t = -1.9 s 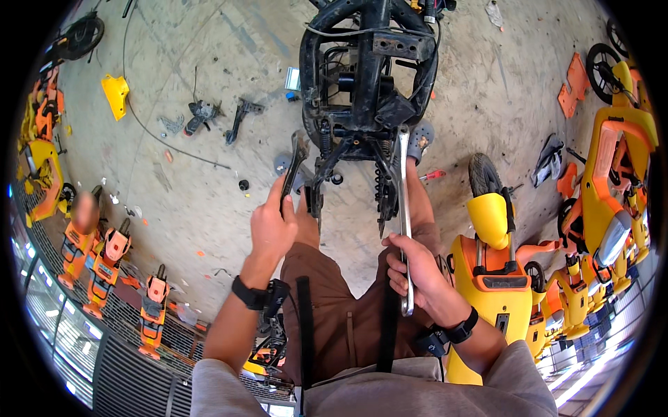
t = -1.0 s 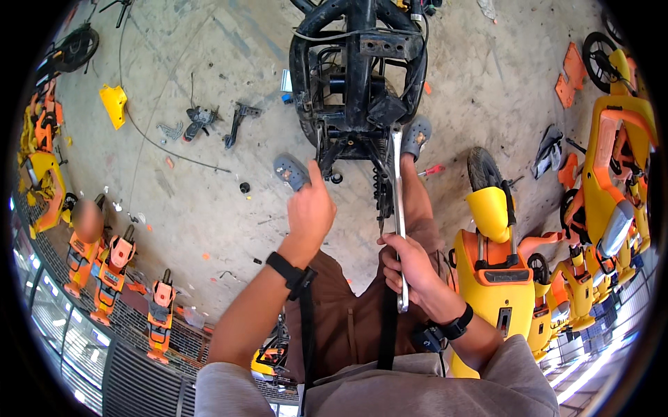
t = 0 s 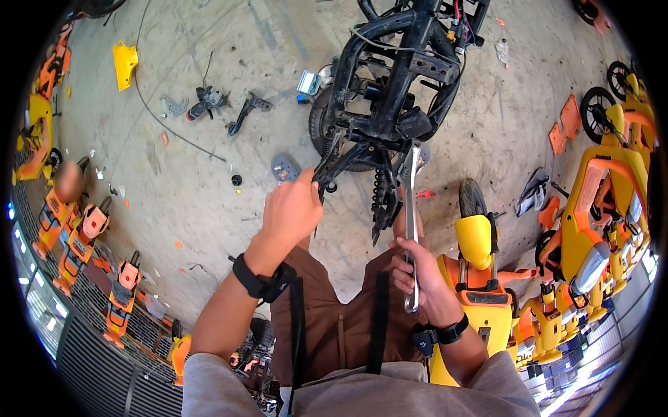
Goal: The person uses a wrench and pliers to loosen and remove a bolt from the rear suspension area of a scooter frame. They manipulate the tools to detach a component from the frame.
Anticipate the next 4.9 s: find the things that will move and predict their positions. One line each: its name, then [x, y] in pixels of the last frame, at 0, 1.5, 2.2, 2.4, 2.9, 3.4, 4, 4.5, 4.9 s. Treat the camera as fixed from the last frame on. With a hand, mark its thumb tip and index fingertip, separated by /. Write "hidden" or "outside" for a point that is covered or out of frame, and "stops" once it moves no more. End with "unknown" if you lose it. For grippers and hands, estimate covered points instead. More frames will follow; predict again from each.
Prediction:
small dark adjustable wrench: [323, 165] [333, 171] [315, 151] [335, 146] [335, 154] [332, 161] [322, 153] [343, 145] [332, 161]
left hand: [313, 186]/[310, 179] [337, 185]/[329, 181] [308, 166]/[301, 165] [327, 159]/[315, 162] [340, 167]/[328, 163] [336, 180]/[329, 166] [317, 162]/[314, 160] [343, 172]/[329, 167] [336, 187]/[329, 166]
right hand: [402, 241]/[393, 248] [395, 240]/[394, 250] [411, 235]/[408, 254] [414, 233]/[411, 254] [399, 237]/[400, 256] [403, 227]/[404, 250] stops

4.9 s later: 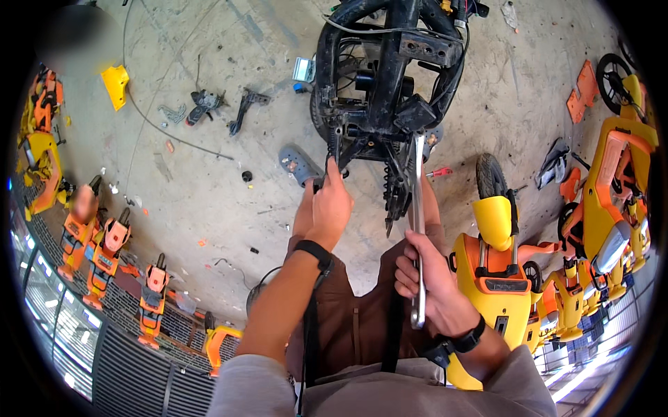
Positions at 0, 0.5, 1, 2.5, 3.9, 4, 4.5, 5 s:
large silver adjustable wrench: [417, 222] [416, 223] [419, 222] [410, 222] [409, 250] [434, 255] [445, 232] [433, 236]
small dark adjustable wrench: [334, 156] [331, 158] [329, 147] [329, 146] [282, 198] [299, 206] [317, 224] [314, 213]
left hand: [341, 184]/[331, 162] [337, 184]/[325, 156] [316, 161]/[320, 142] [331, 191]/[322, 156] [291, 204]/[287, 192] [301, 219]/[297, 204] [321, 234]/[322, 223] [319, 224]/[313, 204]
right hand: [409, 233]/[414, 258] [412, 229]/[416, 254] [412, 233]/[418, 255] [398, 234]/[405, 254] [407, 276]/[415, 288] [430, 278]/[437, 289] [446, 250]/[448, 262] [427, 257]/[432, 269]

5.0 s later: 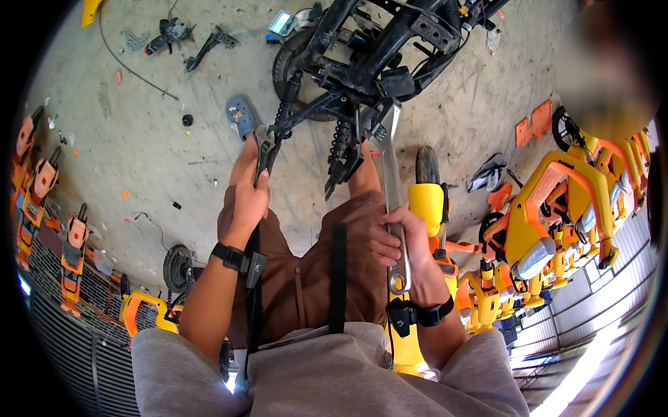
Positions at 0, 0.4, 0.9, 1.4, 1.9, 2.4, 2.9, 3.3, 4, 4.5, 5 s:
large silver adjustable wrench: [394, 195] [374, 185] [375, 183] [383, 185] [382, 185] [386, 187] [390, 186] [391, 186] [388, 186] [383, 186] [377, 186]
small dark adjustable wrench: [262, 162] [265, 157] [276, 121] [296, 98] [308, 85] [299, 105] [293, 108] [309, 84] [308, 80] [311, 94] [305, 103]
left hand: [266, 174]/[262, 153] [269, 169]/[263, 150] [272, 139]/[267, 122] [293, 114]/[292, 99] [308, 110]/[301, 110] [304, 128]/[300, 105] [295, 131]/[288, 109] [302, 114]/[306, 99] [307, 110]/[305, 94] [309, 133]/[304, 96] [295, 133]/[302, 99]
right hand: [385, 215]/[389, 227] [364, 206]/[365, 218] [362, 193]/[363, 211] [376, 190]/[375, 208] [373, 192]/[374, 210] [380, 193]/[384, 209] [385, 193]/[387, 207] [383, 194]/[386, 209] [380, 199]/[385, 213] [376, 198]/[382, 212] [368, 199]/[375, 212]

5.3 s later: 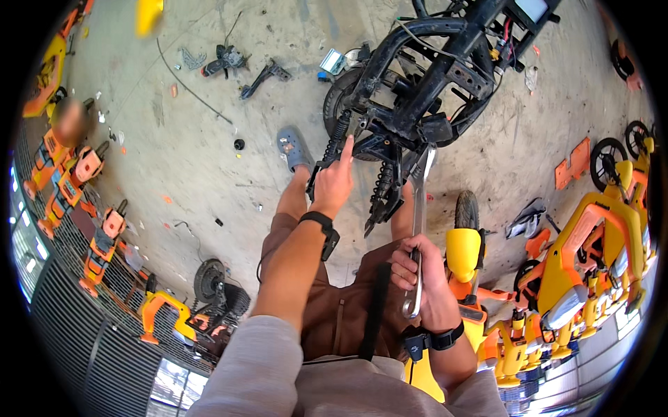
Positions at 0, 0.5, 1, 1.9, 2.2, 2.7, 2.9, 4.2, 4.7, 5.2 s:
small dark adjustable wrench: [352, 141] [339, 139] [361, 126] [357, 129] [356, 127] [353, 139] [354, 137] [353, 134] [356, 132] [350, 139]
left hand: [347, 165]/[348, 137] [328, 153]/[331, 135] [347, 148]/[346, 138] [347, 146]/[345, 134] [348, 148]/[346, 134] [347, 166]/[346, 143] [345, 170]/[349, 135] [341, 151]/[337, 146] [348, 152]/[341, 145] [347, 165]/[346, 150]

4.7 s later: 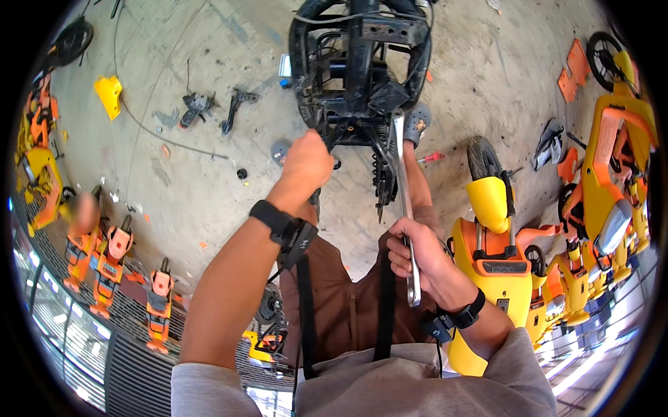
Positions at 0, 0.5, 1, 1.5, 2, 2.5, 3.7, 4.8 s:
small dark adjustable wrench: [319, 130] [318, 139] [326, 141] [326, 151] [311, 151] [317, 153] [317, 154] [299, 145]
left hand: [318, 153]/[311, 148] [325, 165]/[319, 150] [339, 175]/[318, 145] [336, 159]/[330, 181] [327, 160]/[309, 182] [335, 163]/[311, 179] [320, 159]/[315, 174] [297, 160]/[294, 165]

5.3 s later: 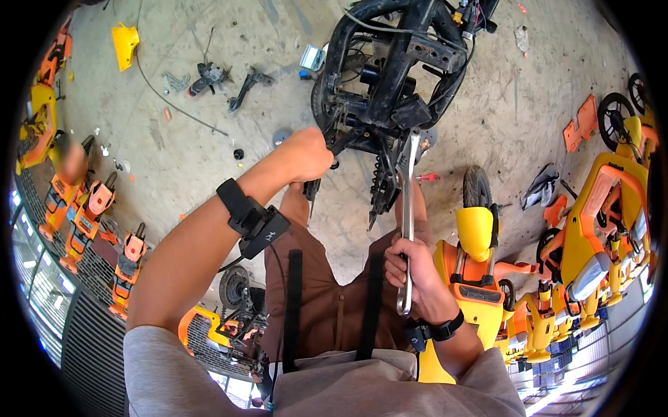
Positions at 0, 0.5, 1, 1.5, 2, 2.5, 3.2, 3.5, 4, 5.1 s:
small dark adjustable wrench: [329, 133] [336, 127] [316, 178] [317, 155] [335, 122] [326, 126] [320, 163] [301, 167] [319, 154] [329, 140]
left hand: [325, 150]/[313, 161] [321, 145]/[319, 153] [324, 198]/[319, 186] [315, 172]/[311, 172] [324, 146]/[318, 157] [319, 149]/[314, 152] [325, 173]/[316, 164] [306, 183]/[306, 182] [321, 168]/[316, 173] [326, 156]/[319, 155]
right hand: [392, 247]/[401, 252] [398, 248]/[407, 253] [395, 255]/[405, 261] [404, 256]/[416, 265] [404, 249]/[415, 255] [403, 250]/[412, 253] [399, 252]/[409, 257] [408, 256]/[415, 259] [404, 251]/[413, 254] [398, 251]/[404, 250]

